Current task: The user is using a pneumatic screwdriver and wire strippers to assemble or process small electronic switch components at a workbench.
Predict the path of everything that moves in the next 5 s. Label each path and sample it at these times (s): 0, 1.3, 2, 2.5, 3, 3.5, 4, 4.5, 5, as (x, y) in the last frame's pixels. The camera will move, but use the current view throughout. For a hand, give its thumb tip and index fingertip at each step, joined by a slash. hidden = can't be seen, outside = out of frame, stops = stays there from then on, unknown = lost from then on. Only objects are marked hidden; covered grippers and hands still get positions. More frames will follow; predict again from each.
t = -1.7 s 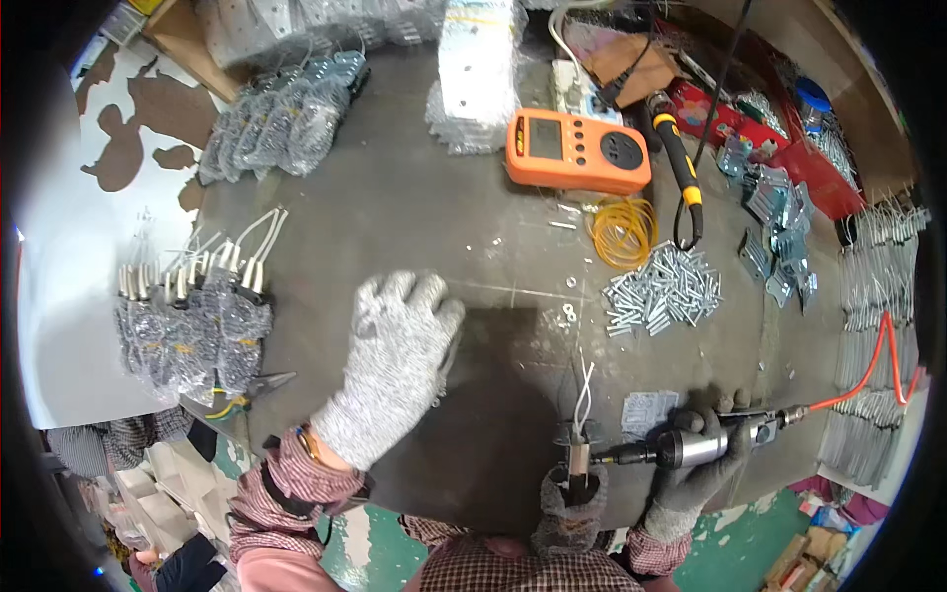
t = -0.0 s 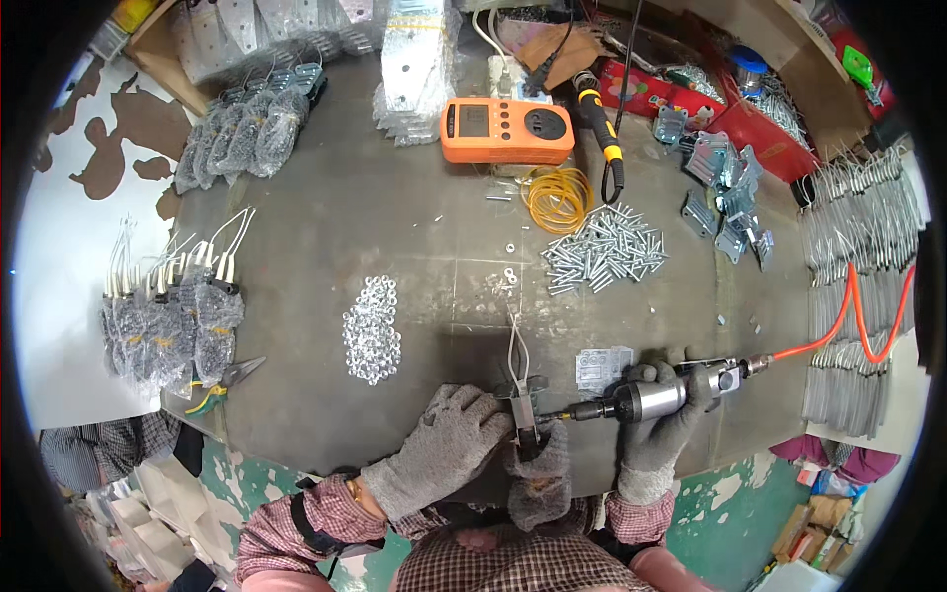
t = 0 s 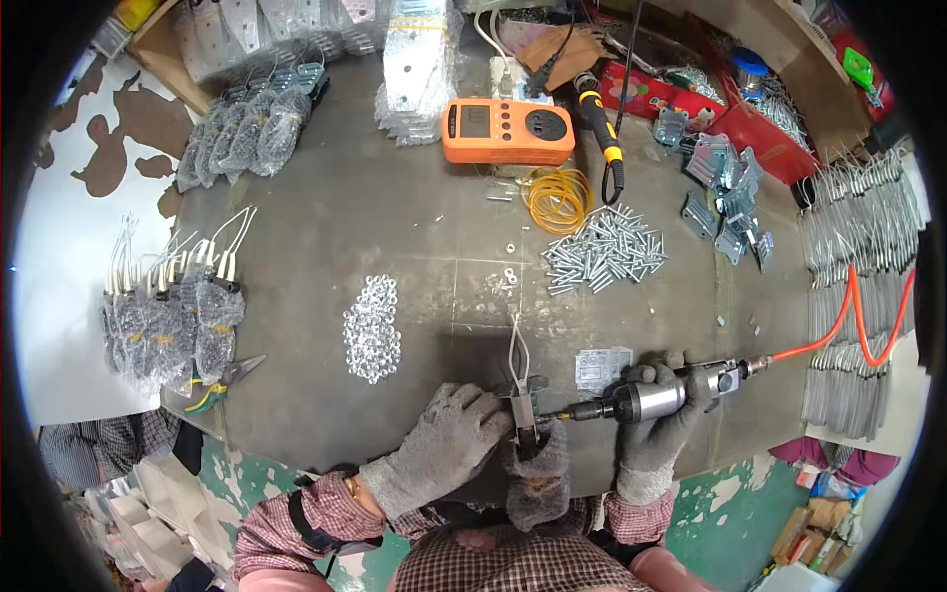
left hand: (488, 447)/(501, 421) (488, 458)/(506, 433) (495, 457)/(512, 435) (492, 454)/(507, 436) (492, 458)/(508, 436) (491, 465)/(510, 442) (486, 472)/(504, 446) (532, 492)/(512, 431) (527, 470)/(491, 420)
right hand: (700, 370)/(691, 345) (710, 370)/(700, 340) (713, 370)/(701, 337) (713, 371)/(703, 340) (711, 373)/(700, 341) (709, 374)/(698, 339) (709, 371)/(703, 343) (704, 375)/(692, 339) (677, 372)/(668, 354)

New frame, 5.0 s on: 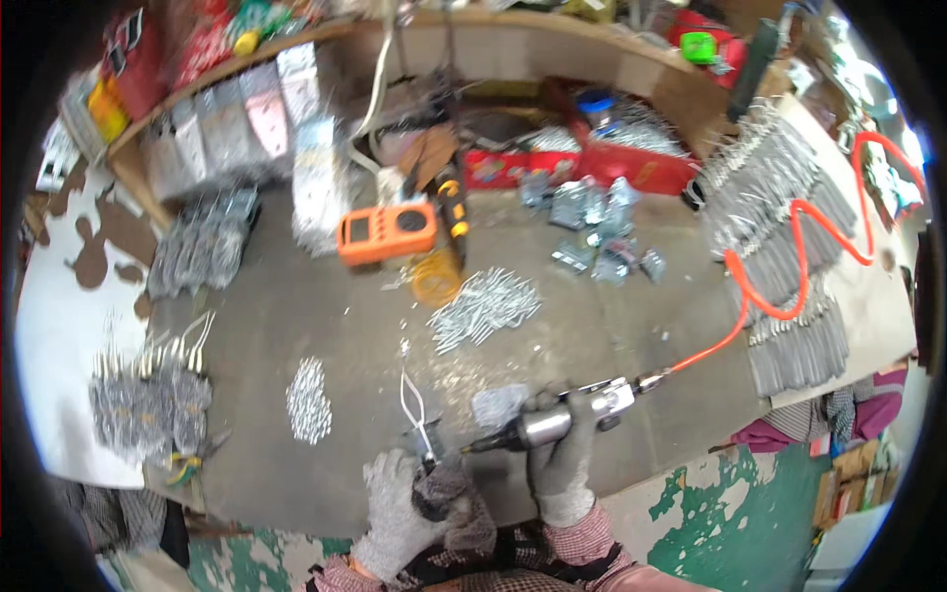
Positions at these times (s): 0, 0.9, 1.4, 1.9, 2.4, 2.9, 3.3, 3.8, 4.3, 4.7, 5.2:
pneumatic screwdriver: (550, 423) (646, 354) stops
bubble-wrapped component with white wires: (448, 491) (413, 457) (272, 242) (170, 232) (175, 231) (169, 240) (171, 246) (161, 246) (145, 257) stops
bubble-wrapped component with white wires: (189, 406) (189, 406) hidden hidden hidden hidden hidden hidden (181, 405) (279, 400) (427, 453)
slotted metal bracket plate: hidden hidden hidden hidden hidden (531, 366) (513, 382) (511, 382) (506, 393) (500, 412) (477, 441)
left hand: (467, 508)/(423, 466) (402, 489)/(386, 432) (277, 276)/(254, 232) (169, 225)/(161, 220) (177, 232)/(160, 222) (172, 250)/(160, 232) (158, 250)/(147, 253) (163, 244)/(150, 246) (206, 376)/(178, 365) (313, 414)/(284, 366) (440, 473)/(431, 418)
right hand: (578, 392)/(571, 381) (645, 264)/(650, 241) (651, 267)/(658, 243) (671, 275)/(674, 254) (716, 268)/(724, 254) (552, 378)/(545, 361) (532, 385)/(528, 367) (530, 385)/(528, 370) (526, 391)/(516, 371) (513, 406)/(509, 383) (510, 428)/(502, 407)

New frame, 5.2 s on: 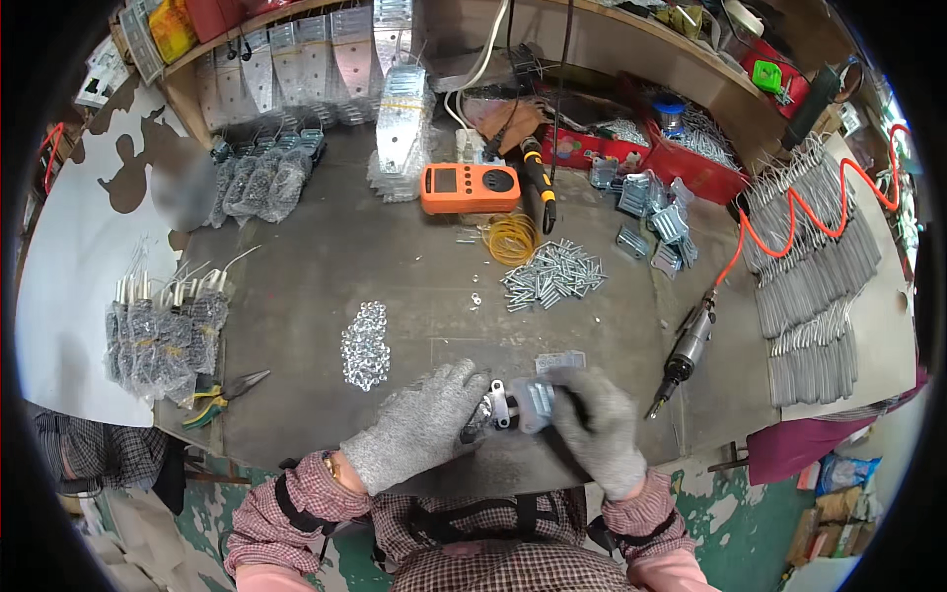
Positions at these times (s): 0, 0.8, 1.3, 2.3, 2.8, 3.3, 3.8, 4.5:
bubble-wrapped component with white wires: (476, 413) (497, 416) (500, 418) (503, 426) (497, 415) (556, 425) (558, 428) (525, 460)
slotted metal bracket plate: (533, 403) (534, 404) (533, 406) (521, 417) (524, 389) (554, 381) (557, 367) (516, 388)
slotted metal bracket plate: hidden hidden hidden hidden hidden hidden (511, 378) (489, 414)
left hand: (486, 434)/(485, 378) (520, 441)/(514, 375) (520, 442)/(511, 379) (519, 439)/(514, 377) (508, 445)/(495, 386) (648, 252)/(639, 227) (501, 366)/(500, 323) (479, 413)/(484, 376)
right hand: (565, 393)/(563, 371) (537, 316)/(524, 303) (549, 373)/(537, 363) (542, 416)/(535, 394) (522, 465)/(523, 415) (562, 443)/(581, 394) (563, 434)/(570, 379) (532, 460)/(520, 405)

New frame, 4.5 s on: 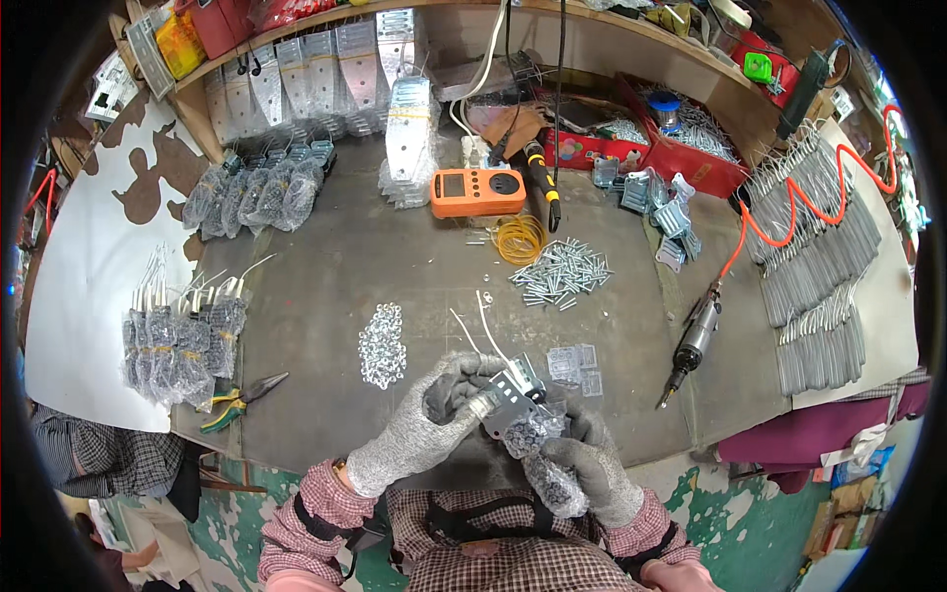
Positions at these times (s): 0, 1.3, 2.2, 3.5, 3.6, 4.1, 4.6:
pneumatic screwdriver: (694, 337) (694, 337) (693, 337) (618, 375) (616, 375) stops
bubble-wrapped component with white wires: (539, 447) (492, 450) (508, 443) (510, 456) stops
slotted metal bracket plate: (528, 377) (495, 395) (514, 393) (503, 405) (503, 404) (508, 401) (512, 403)
slotted metal bracket plate: (503, 403) (479, 396) (497, 394) (488, 409) (490, 408) (495, 404) (497, 404)
left hand: (493, 401)/(497, 366) (499, 484)/(482, 415) (509, 489)/(489, 414) (511, 496)/(490, 424) (514, 497)/(492, 425) (515, 487)/(489, 416) (397, 388)/(403, 368)
right hand: (546, 446)/(533, 395) (648, 211)/(650, 194) (702, 330)/(720, 320) (647, 363)/(643, 341) (650, 364)/(646, 343) (644, 362)/(636, 339) (644, 360)/(635, 336)

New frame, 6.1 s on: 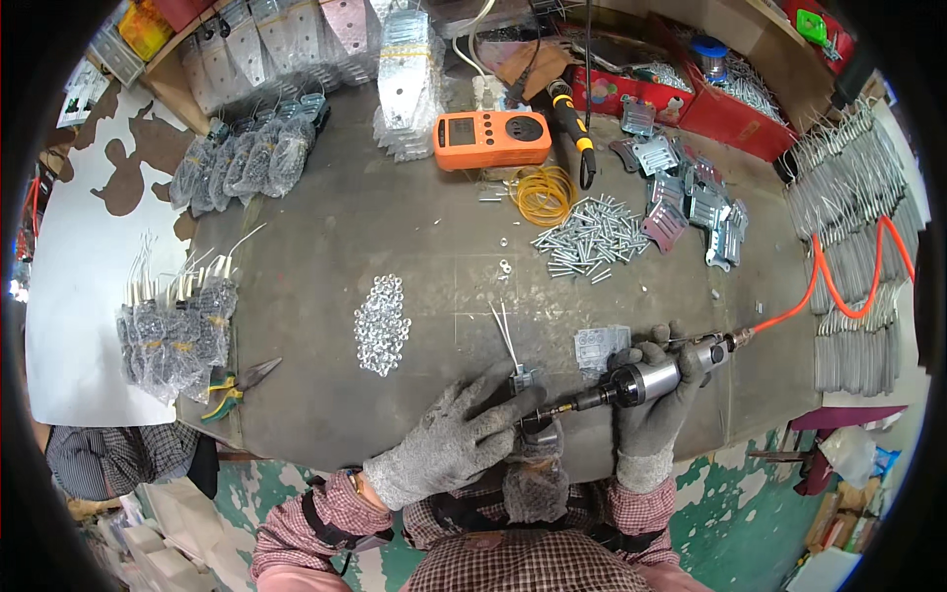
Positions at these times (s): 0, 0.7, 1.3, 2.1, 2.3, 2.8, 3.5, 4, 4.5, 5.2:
slotted metal bracket plate: (528, 385) (526, 390) (527, 391) (529, 388) (527, 387) hidden hidden hidden hidden (513, 401)
slotted metal bracket plate: (513, 388) hidden hidden hidden hidden hidden hidden hidden hidden (496, 403)
left hand: (491, 446)/(506, 428) (495, 448)/(502, 434) (498, 447)/(497, 439) (501, 447)/(496, 440) (505, 445)/(500, 436) (503, 437)/(529, 408) (503, 436)/(531, 412) (499, 438)/(532, 412) (492, 437)/(524, 412) (527, 495)/(513, 416)

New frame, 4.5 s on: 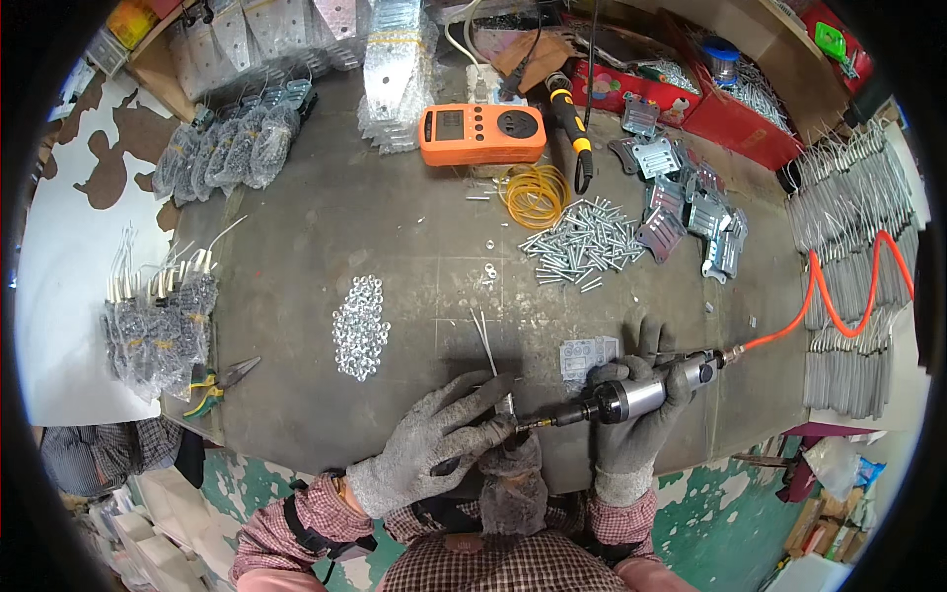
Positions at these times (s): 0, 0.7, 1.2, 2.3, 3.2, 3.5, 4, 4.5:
slotted metal bracket plate: hidden (496, 407) (498, 412) (518, 411) (524, 415) (526, 415) (529, 414) (543, 411)
slotted metal bracket plate: hidden (479, 409) (481, 413) (499, 412) (505, 417) (508, 417) (511, 414) (522, 412)
left hand: (473, 446)/(505, 423) (507, 504)/(494, 426) (501, 503)/(495, 430) (476, 450)/(480, 414) (470, 462)/(491, 436) (477, 459)/(491, 430) (481, 451)/(486, 418) (493, 437)/(497, 411)

